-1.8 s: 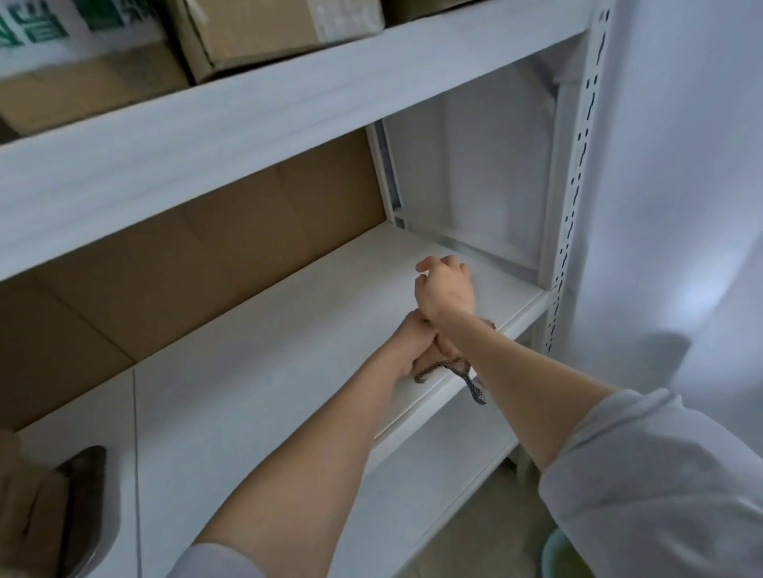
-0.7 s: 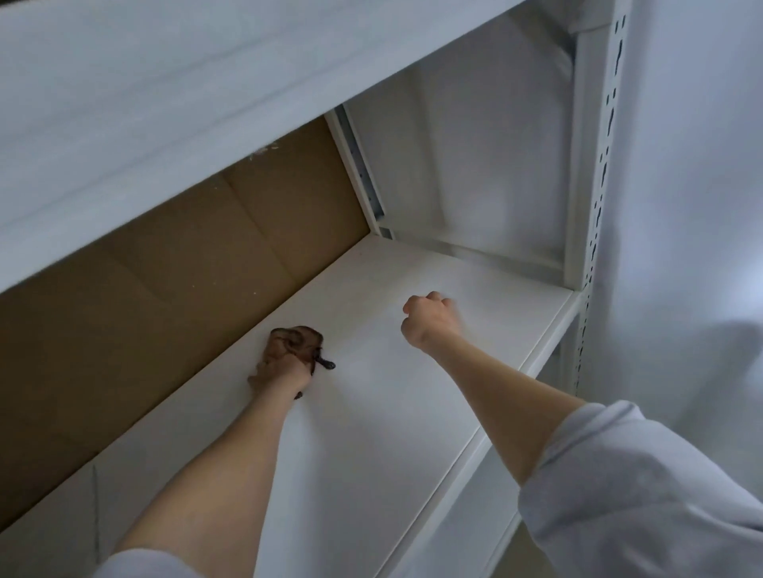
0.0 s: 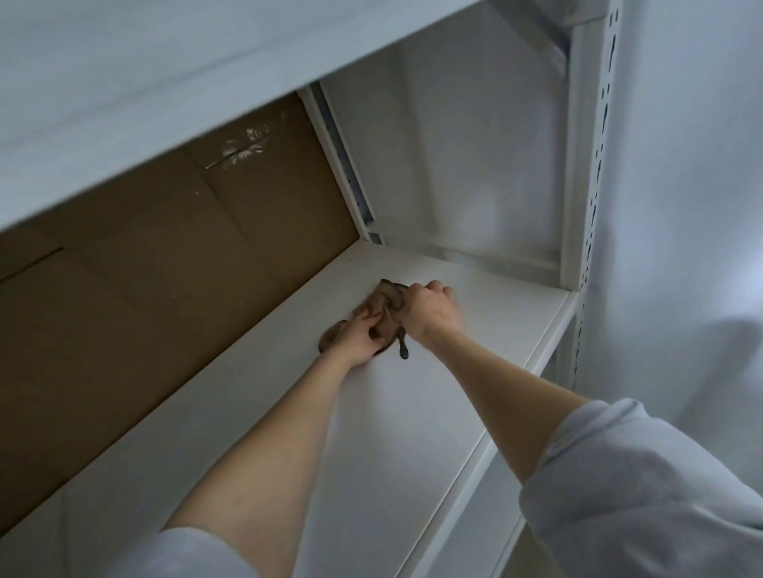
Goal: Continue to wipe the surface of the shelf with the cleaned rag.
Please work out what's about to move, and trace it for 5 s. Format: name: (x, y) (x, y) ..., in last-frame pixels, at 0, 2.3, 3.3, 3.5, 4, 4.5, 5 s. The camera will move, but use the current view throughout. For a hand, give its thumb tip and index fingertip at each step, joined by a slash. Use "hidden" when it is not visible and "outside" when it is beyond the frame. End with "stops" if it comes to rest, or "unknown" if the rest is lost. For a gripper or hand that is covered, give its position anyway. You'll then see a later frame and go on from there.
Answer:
brown cleaning rag: (376, 316) (317, 322) (411, 341) (477, 341) (304, 451) (444, 414) (307, 418)
left hand: (383, 334)/(380, 307) (353, 319)/(335, 323) (433, 367)/(417, 330) (511, 382)/(508, 337) (333, 468)/(289, 450) (475, 458)/(456, 428) (324, 434)/(294, 417)
right hand: (410, 306)/(414, 295) (412, 313)/(408, 296) (510, 340)/(498, 332) (516, 352)/(517, 342) (434, 408)/(421, 387) (488, 392)/(480, 374) (458, 376)/(441, 353)

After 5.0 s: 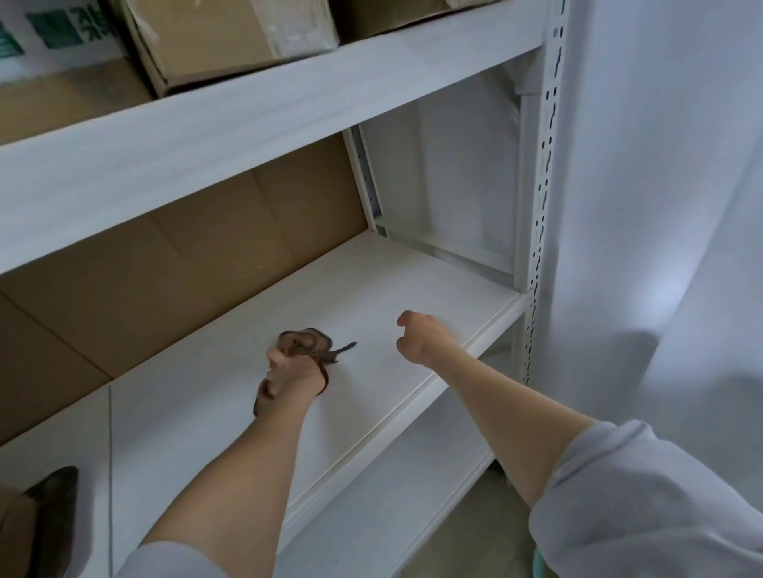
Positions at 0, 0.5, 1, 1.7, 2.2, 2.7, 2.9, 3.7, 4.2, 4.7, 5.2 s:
brown cleaning rag: (298, 355) (384, 304) (337, 271) (342, 255) (439, 269) (462, 311) (387, 334) (417, 349) (336, 425) (194, 562) (251, 435)
left hand: (308, 368)/(289, 354) (411, 323)/(405, 312) (365, 275)/(361, 280) (373, 262)/(355, 254) (431, 291)/(442, 275) (469, 350)/(466, 332) (401, 358)/(386, 348) (426, 376)/(426, 360) (331, 468)/(339, 426) (194, 577)/(197, 553) (291, 476)/(280, 432)
right hand: (410, 336)/(405, 321) (417, 305)/(417, 297) (429, 269)/(429, 259) (433, 258)/(431, 257) (467, 270)/(463, 264) (471, 318)/(481, 310) (452, 326)/(456, 314) (406, 383)/(412, 351) (337, 443)/(329, 412) outside/(198, 521) (281, 451)/(287, 433)

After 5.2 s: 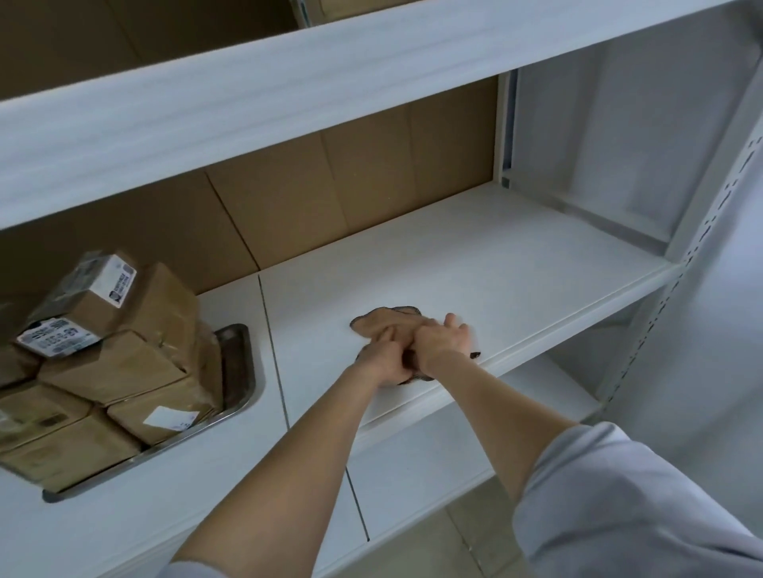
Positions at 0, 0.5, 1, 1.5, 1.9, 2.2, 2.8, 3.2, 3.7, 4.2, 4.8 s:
brown cleaning rag: (391, 331) (364, 314) (428, 278) (390, 275) (277, 301) (356, 248) (501, 214) (488, 195) (578, 231) (578, 259) (517, 313)
left hand: (424, 372)/(411, 337) (387, 328)/(365, 309) (448, 289)/(441, 282) (412, 289)/(394, 286) (326, 283)/(309, 285) (397, 238)/(370, 243) (493, 219)/(493, 212) (518, 200)/(500, 193) (567, 252)/(580, 233) (567, 310)/(565, 281) (502, 351)/(505, 320)
right hand: (420, 349)/(421, 338) (438, 305)/(436, 294) (457, 281)/(453, 268) (426, 272)/(420, 260) (424, 261)/(417, 248) (480, 243)/(473, 230) (549, 220)/(551, 209) (560, 217)/(557, 207) (599, 239)/(608, 231) (573, 285)/(577, 274) (505, 331)/(515, 328)

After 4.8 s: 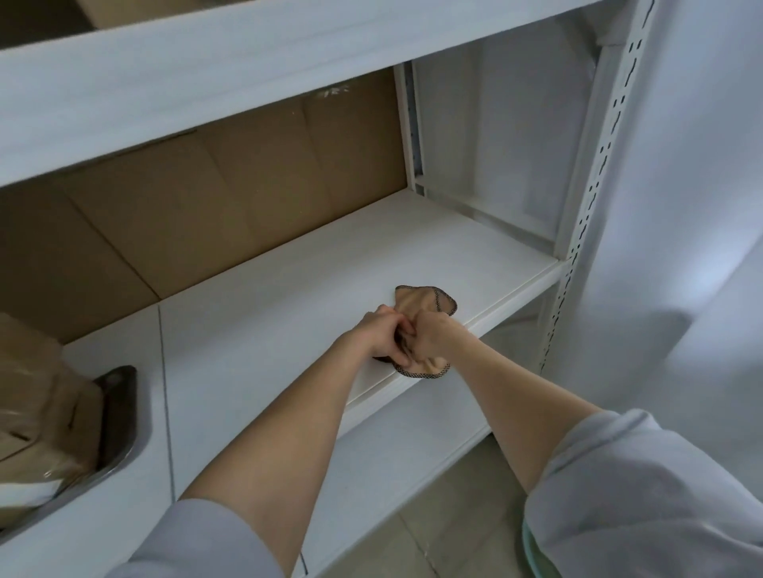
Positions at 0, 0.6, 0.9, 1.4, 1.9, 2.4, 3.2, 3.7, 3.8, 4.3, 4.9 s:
brown cleaning rag: (418, 324) (268, 419) (215, 471) (221, 457) (235, 418) (239, 414) (249, 402) (266, 391) (271, 387) (276, 384) (227, 452)
metal tray stacked with cardboard parcels: (50, 429) (50, 429) (50, 429) (50, 429) (50, 429) outside outside (76, 361) (88, 351) (91, 347) (74, 364)
left hand: (406, 365)/(410, 332) (252, 454)/(263, 422) (189, 502)/(200, 474) (239, 481)/(238, 432) (246, 446)/(261, 403) (147, 420)/(130, 395) (141, 411)/(158, 386) (212, 375)/(228, 348) (223, 364)/(240, 340) (230, 359)/(243, 343) (238, 379)/(261, 380)
right hand: (407, 344)/(419, 340) (260, 452)/(274, 402) (203, 509)/(205, 445) (241, 448)/(243, 408) (257, 406)/(266, 378) (256, 392)/(256, 373) (253, 387)/(257, 368) (279, 374)/(281, 356) (286, 370)/(287, 351) (288, 363)/(290, 347) (216, 474)/(211, 472)

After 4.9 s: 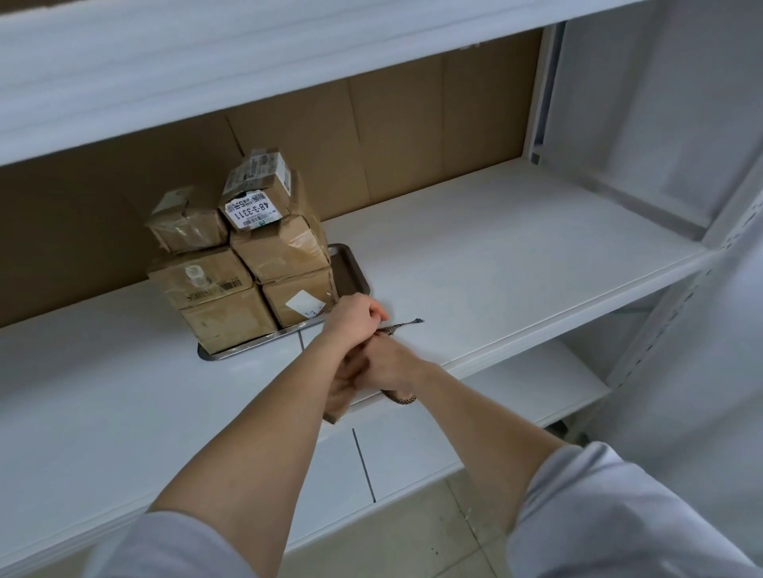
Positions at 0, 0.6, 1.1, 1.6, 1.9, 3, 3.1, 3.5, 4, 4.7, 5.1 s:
brown cleaning rag: (360, 372) (529, 306) (623, 264) (652, 244) (622, 260) (411, 391) (415, 403) (485, 375) (532, 305) (501, 240) (492, 237)
left hand: (369, 311)/(386, 317) (525, 306)/(541, 291) (635, 262)/(642, 249) (662, 233)/(667, 226) (618, 265)/(617, 267) (414, 403)/(413, 379) (418, 411)/(417, 389) (480, 368)/(484, 345) (515, 257)/(498, 283) (509, 185)/(523, 189) (482, 173)/(494, 179)
right hand: (353, 388)/(344, 387) (528, 321)/(513, 294) (621, 288)/(614, 257) (655, 251)/(645, 238) (619, 260)/(605, 247) (424, 385)/(409, 385) (427, 397)/(420, 394) (495, 362)/(476, 352) (546, 292)/(533, 276) (543, 225)/(533, 189) (535, 217)/(530, 220)

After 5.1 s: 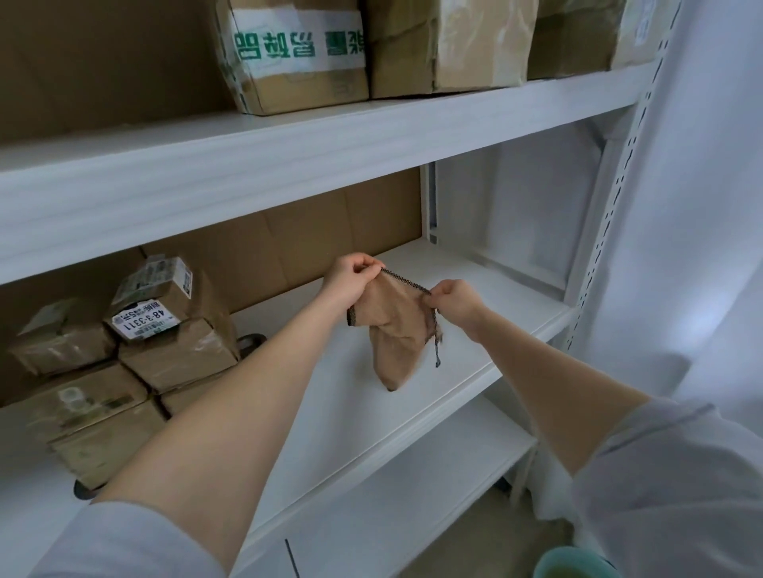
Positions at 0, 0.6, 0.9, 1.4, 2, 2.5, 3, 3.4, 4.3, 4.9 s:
brown cleaning rag: (395, 319) (406, 339) (399, 330) (401, 344) (404, 342) (404, 342) (425, 350) (413, 351) (394, 348) (339, 344)
metal tray stacked with cardboard parcels: (125, 364) (125, 364) (125, 364) (125, 364) (125, 364) (125, 364) (125, 364) (125, 364) (125, 364) (143, 375)
left hand: (378, 265)/(388, 270) (390, 296)/(380, 289) (352, 286)/(348, 281) (351, 361)/(355, 358) (353, 322)/(347, 314) (357, 352)/(353, 351) (414, 342)/(407, 326) (394, 366)/(383, 344) (391, 351)/(398, 333) (303, 353)/(305, 354)
right hand: (428, 299)/(425, 302) (444, 303)/(463, 312) (452, 292)/(451, 293) (460, 345)/(456, 346) (450, 313)/(448, 304) (455, 354)/(455, 352) (455, 352)/(460, 352) (438, 342)/(436, 338) (382, 334)/(388, 349) (345, 335)/(339, 329)

